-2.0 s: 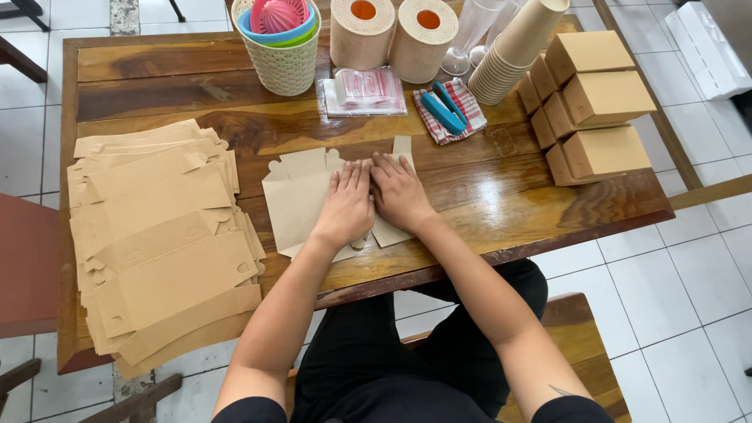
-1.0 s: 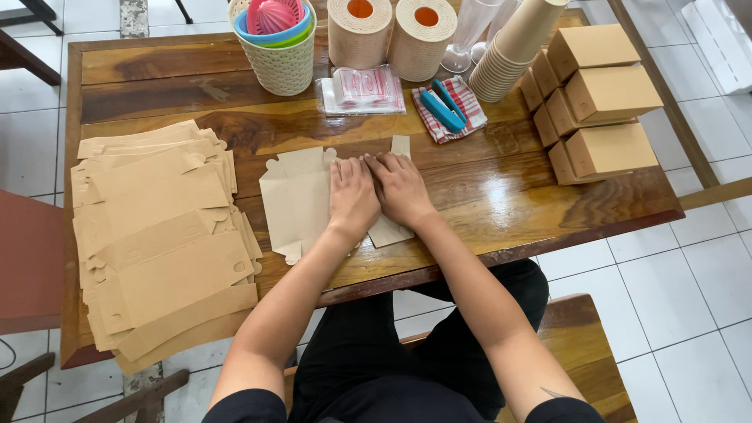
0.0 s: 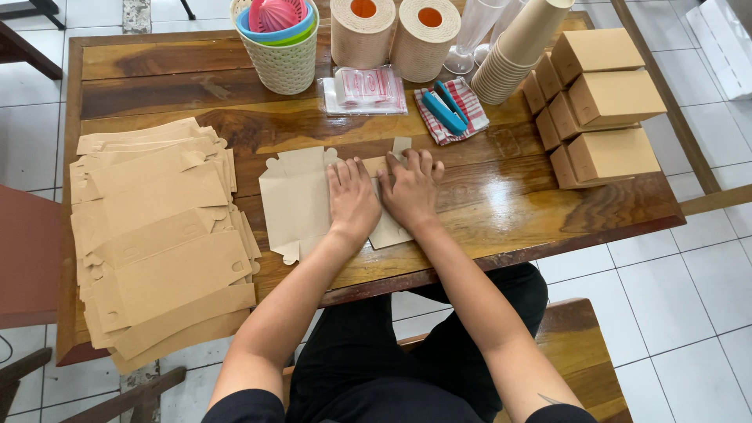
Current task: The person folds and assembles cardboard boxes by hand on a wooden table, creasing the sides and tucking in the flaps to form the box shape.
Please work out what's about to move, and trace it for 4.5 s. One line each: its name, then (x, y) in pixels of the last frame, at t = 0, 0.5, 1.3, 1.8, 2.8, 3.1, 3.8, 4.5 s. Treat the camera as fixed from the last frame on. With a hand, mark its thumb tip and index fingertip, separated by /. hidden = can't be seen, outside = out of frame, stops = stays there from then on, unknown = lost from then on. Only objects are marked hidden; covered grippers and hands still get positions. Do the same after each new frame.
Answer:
flat die-cut cardboard box blank: (338, 201) (338, 205) (358, 201) (360, 201) (364, 197) stops
left hand: (367, 188)/(355, 161) (347, 194)/(334, 160) (358, 205)/(349, 181) (356, 204)/(348, 173) (354, 207)/(354, 176) (353, 206)/(355, 181) (353, 204)/(354, 180) (341, 196)/(337, 180)
right hand: (378, 172)/(388, 156) (382, 174)/(374, 161) (358, 173)/(349, 141) (365, 190)/(359, 173) (364, 199)/(348, 164) (363, 194)/(354, 157) (360, 191)/(361, 163) (347, 176)/(344, 146)

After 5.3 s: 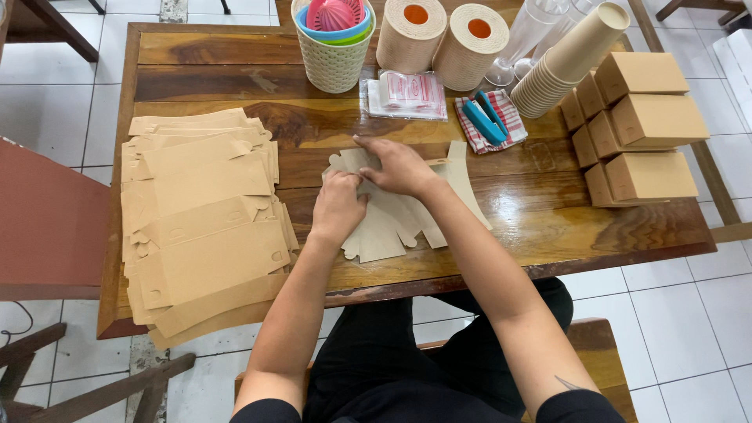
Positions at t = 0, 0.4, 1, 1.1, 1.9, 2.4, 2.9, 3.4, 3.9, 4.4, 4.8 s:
left hand: (367, 198)/(360, 185) (360, 199)/(345, 174) (366, 205)/(358, 168) (365, 207)/(357, 172) (363, 203)/(357, 175) (360, 196)/(357, 175) (372, 199)/(355, 176) (336, 197)/(327, 170) (331, 197)/(320, 183) (330, 204)/(320, 187) (327, 203)/(312, 157)
right hand: (361, 171)/(356, 141) (371, 185)/(370, 170) (371, 200)/(366, 173) (371, 200)/(365, 175) (373, 196)/(366, 180) (372, 195)/(364, 175) (374, 197)/(382, 172) (359, 187)/(359, 142) (335, 185)/(319, 158) (325, 181)/(330, 168) (331, 185)/(332, 180)

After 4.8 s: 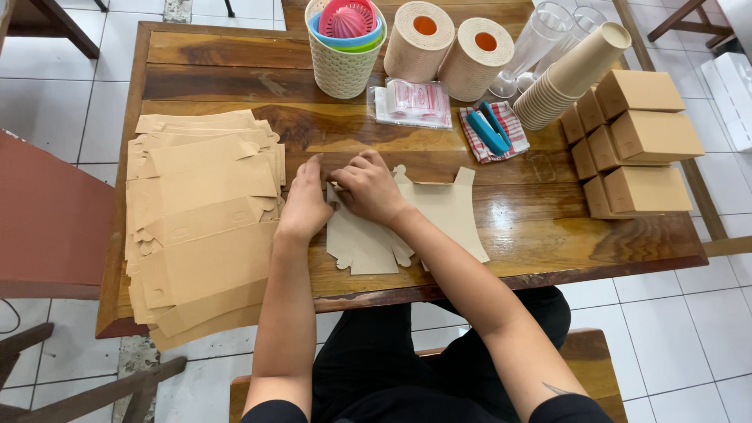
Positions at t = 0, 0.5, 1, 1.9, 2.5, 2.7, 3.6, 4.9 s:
left hand: (333, 206)/(320, 160) (329, 208)/(333, 188) (336, 191)/(332, 164) (341, 204)/(325, 170) (350, 208)/(338, 182) (345, 216)/(339, 187) (354, 210)/(340, 190) (364, 211)/(350, 188)
right hand: (338, 188)/(339, 183) (347, 192)/(347, 189) (352, 198)/(349, 190) (351, 201)/(353, 189) (352, 203)/(346, 183) (354, 204)/(345, 181) (363, 216)/(359, 210) (366, 203)/(367, 179)

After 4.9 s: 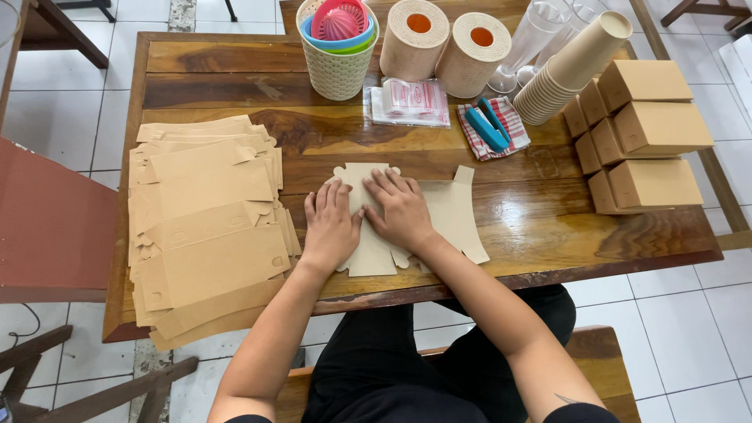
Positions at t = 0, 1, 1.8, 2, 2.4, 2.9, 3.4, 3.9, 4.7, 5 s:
flat die-cut cardboard box blank: (401, 220) (403, 219) (401, 218) (400, 217) (401, 217) (401, 217) (400, 215) (402, 233) (395, 241) (394, 227)
left hand: (363, 214)/(349, 191) (382, 222)/(364, 189) (405, 221)/(412, 184) (416, 227)/(412, 182) (419, 242)/(412, 183) (421, 250)/(422, 197) (426, 246)/(419, 193) (431, 234)/(393, 187) (424, 272)/(422, 223) (434, 232)/(402, 193)
right hand: (364, 206)/(365, 182) (392, 201)/(397, 193) (410, 196)/(413, 170) (417, 194)/(418, 171) (409, 206)/(421, 170) (420, 203)/(423, 176) (460, 216)/(460, 203) (426, 310)/(454, 296) (486, 233)/(477, 228) (479, 216)/(492, 192)

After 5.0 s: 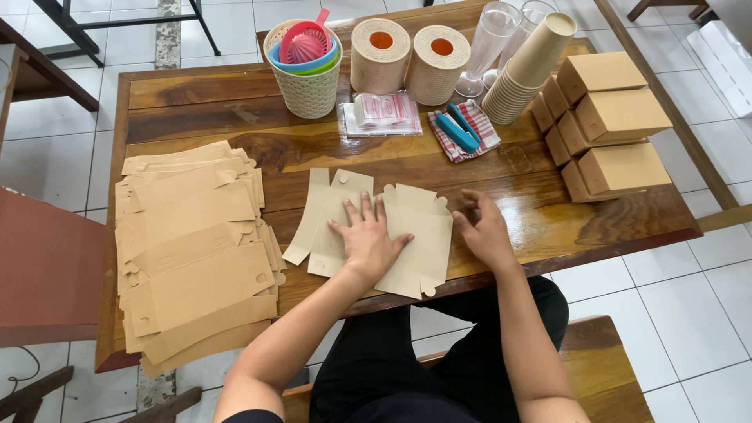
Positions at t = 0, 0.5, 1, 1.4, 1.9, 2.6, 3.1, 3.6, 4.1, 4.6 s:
left hand: (411, 235)/(378, 201) (411, 229)/(394, 191) (409, 232)/(406, 197) (407, 217)/(405, 195) (408, 216)/(407, 195) (413, 217)/(413, 203) (412, 218)/(412, 201) stops
right hand: (454, 215)/(464, 191) (402, 190)/(408, 164) (415, 190)/(418, 164) (415, 189)/(413, 173) (410, 199)/(416, 195) (415, 199)/(416, 193) (417, 199)/(424, 184) (414, 189)/(435, 188) (417, 185)/(435, 182) (443, 174)/(441, 166)

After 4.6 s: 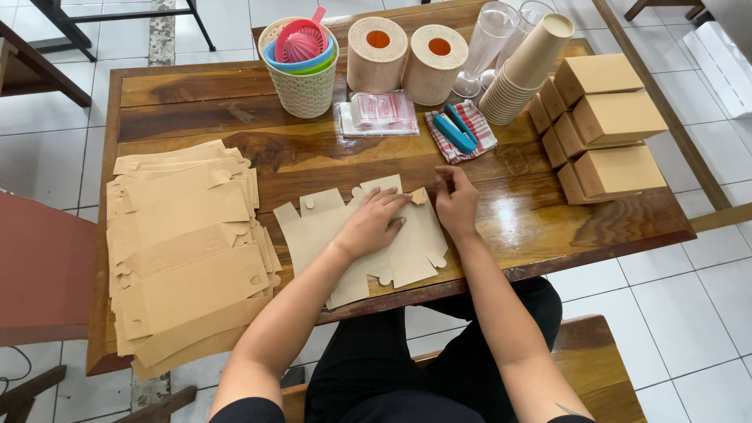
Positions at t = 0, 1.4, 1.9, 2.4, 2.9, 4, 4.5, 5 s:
left hand: (403, 222)/(408, 201) (369, 212)/(361, 184) (354, 203)/(364, 184) (369, 213)/(372, 213) (376, 214)/(373, 203) (386, 220)/(401, 183) (378, 216)/(379, 193) (374, 213)/(378, 182)
right hand: (439, 176)/(437, 168) (382, 197)/(379, 176) (379, 224)/(388, 215) (384, 214)/(385, 202) (395, 200)/(397, 200) (397, 202)/(405, 203) (394, 204)/(397, 199) (385, 215)/(379, 205)

